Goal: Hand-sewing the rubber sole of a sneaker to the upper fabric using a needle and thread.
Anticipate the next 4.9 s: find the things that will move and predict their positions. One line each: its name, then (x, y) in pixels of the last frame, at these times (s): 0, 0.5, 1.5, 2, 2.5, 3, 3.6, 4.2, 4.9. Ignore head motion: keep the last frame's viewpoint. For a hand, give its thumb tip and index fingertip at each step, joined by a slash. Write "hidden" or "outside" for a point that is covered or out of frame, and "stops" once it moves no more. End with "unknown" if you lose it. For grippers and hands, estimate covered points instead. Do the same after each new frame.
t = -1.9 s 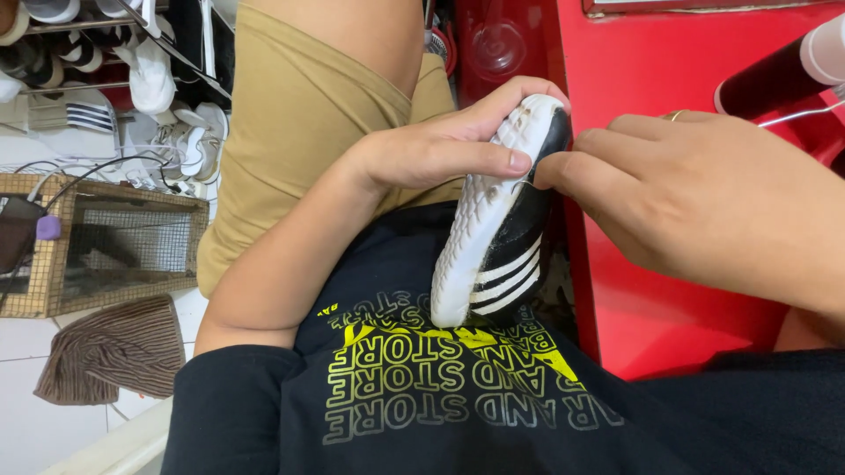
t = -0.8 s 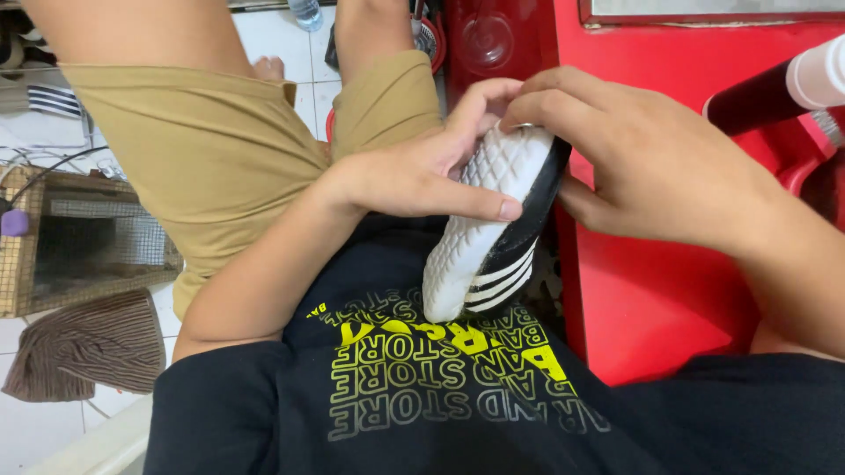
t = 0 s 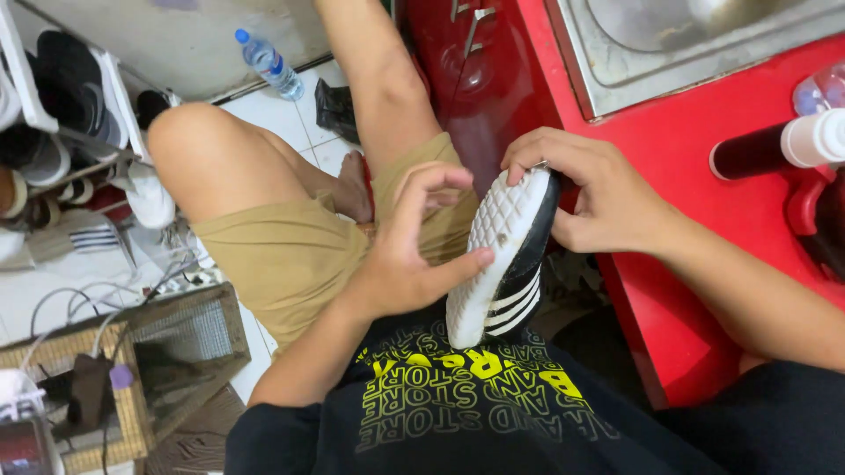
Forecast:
black sneaker with white sole and stripes: (502, 256) (486, 241) (512, 204) (537, 172) (501, 158) (523, 160) (585, 157) (599, 82) (598, 65)
thin hooked metal needle tool: (544, 164) (558, 168) (652, 171) (670, 115) (600, 83) (642, 78) (719, 60) (802, 40) (588, 86)
left hand: (489, 253)/(468, 180) (365, 430)/(468, 453) (273, 344)/(336, 422) (418, 394)/(459, 437) unknown
right hand: (556, 204)/(511, 185) (548, 199)/(513, 178) (592, 186)/(588, 160) (610, 138)/(609, 115) (569, 117)/(548, 89) (590, 104)/(586, 81) (650, 103)/(685, 65) (718, 62)/(775, 11) (629, 78)/(611, 71)

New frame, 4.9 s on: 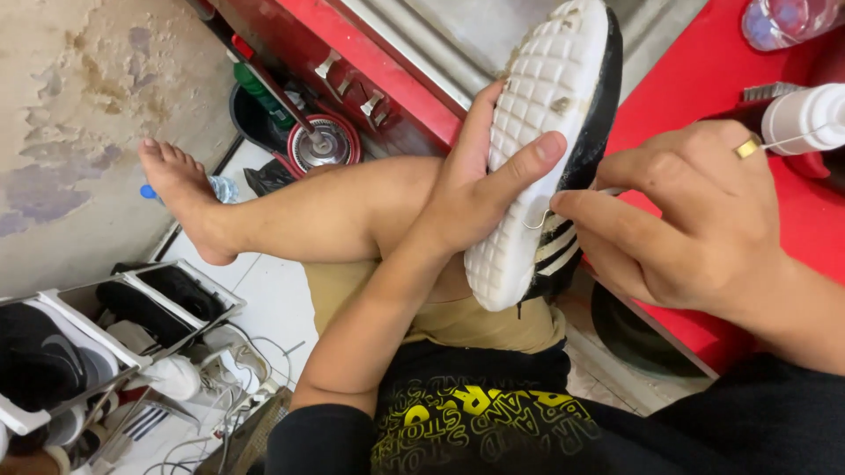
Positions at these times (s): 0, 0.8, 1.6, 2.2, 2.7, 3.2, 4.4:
thin hooked metal needle tool: (545, 215) (550, 186) (555, 193) (561, 179) (557, 190) stops
left hand: (550, 136)/(532, 77) (522, 113)/(525, 78) (526, 121)/(526, 81) (528, 125)/(528, 85) (531, 125)/(526, 82) (532, 129)/(527, 84) (535, 134)/(528, 83)
right hand: (593, 196)/(567, 188) (614, 179)/(572, 178) (601, 178)/(573, 183) (603, 167)/(581, 167) (601, 175)/(576, 178) stops

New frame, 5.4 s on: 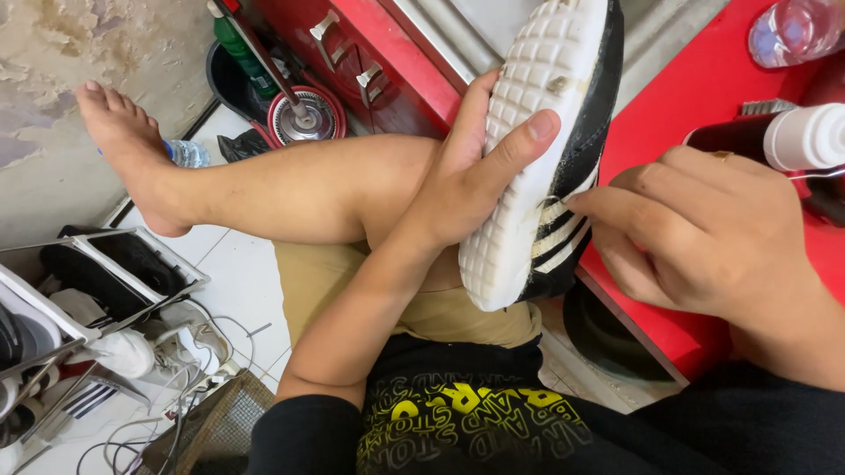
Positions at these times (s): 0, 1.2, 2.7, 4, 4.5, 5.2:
black sneaker with white sole and stripes: (541, 152) (382, 117) (377, 132) stops
thin hooked metal needle tool: (558, 199) (438, 151) (400, 155) stops
left hand: (544, 120)/(536, 72) (323, 73)/(397, 43) (344, 61)/(390, 34) (342, 62)/(387, 30) stops
right hand: (601, 191)/(584, 184) (472, 120)/(459, 130) (433, 143)/(415, 144) (431, 145)/(413, 154) stops

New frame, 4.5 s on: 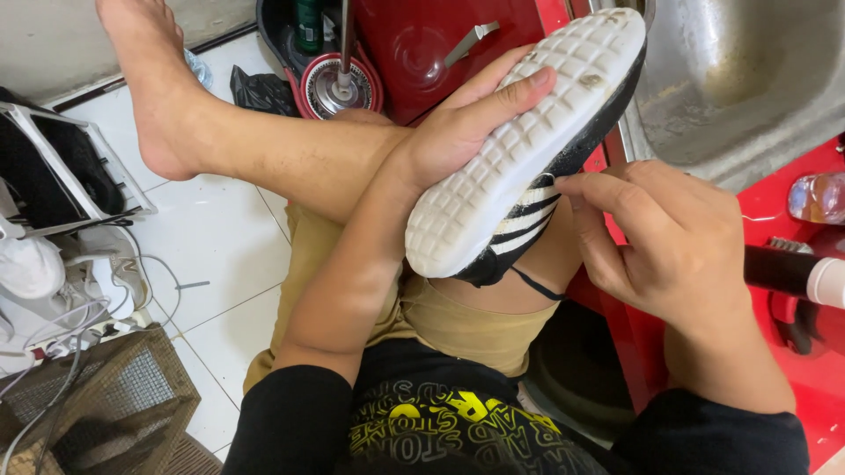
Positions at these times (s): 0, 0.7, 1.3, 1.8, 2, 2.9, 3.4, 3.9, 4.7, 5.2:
thin hooked metal needle tool: (549, 177) (549, 176) (546, 181) (545, 181) (547, 178) (527, 201) (524, 201) (513, 222) (523, 202) (528, 198)
right hand: (587, 177)/(573, 181) (588, 175)/(574, 179) (578, 189)/(564, 189) (576, 184)/(569, 186) (577, 182)/(570, 181) (562, 206)/(551, 199) (559, 208)/(546, 200) (548, 226)/(533, 222) (557, 210)/(542, 207) (562, 203)/(549, 201)

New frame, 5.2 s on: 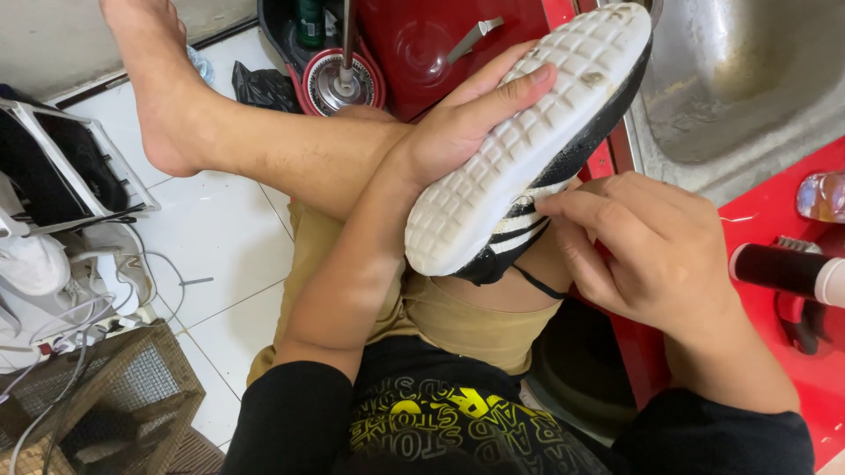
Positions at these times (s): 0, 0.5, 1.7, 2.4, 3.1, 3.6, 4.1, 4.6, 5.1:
thin hooked metal needle tool: (529, 198) (524, 202) (526, 214) (524, 214) (533, 183) (544, 178) (542, 196) (545, 200) (561, 183)
right hand: (563, 203)/(551, 201) (557, 209)/(548, 204) (562, 206)/(546, 200) (559, 206)/(545, 198) (576, 193)/(555, 182) (590, 185)/(567, 181) (575, 192)/(570, 190) (574, 194)/(570, 191) (586, 172)/(582, 176)

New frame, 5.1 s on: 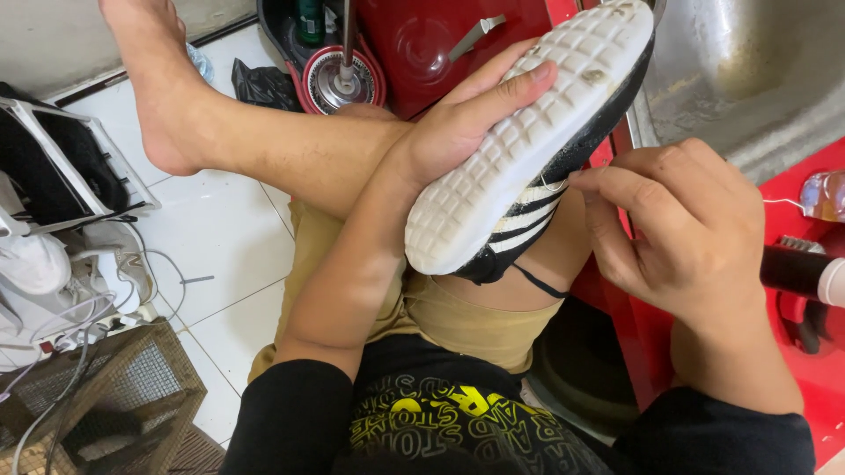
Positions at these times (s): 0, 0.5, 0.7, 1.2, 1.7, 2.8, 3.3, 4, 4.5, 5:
thin hooked metal needle tool: (561, 181) (567, 175) (561, 177) (555, 184) (552, 187) (560, 177) (577, 165) (599, 144) (586, 160) (583, 163)
right hand: (587, 169)/(582, 173) (595, 162)/(588, 165) (593, 163)/(587, 166) (595, 171)/(581, 170) (597, 173)/(578, 172) (600, 159)/(586, 162) (623, 144)/(604, 155) (634, 128)/(622, 141) (618, 139)/(613, 151) (620, 138)/(610, 153)

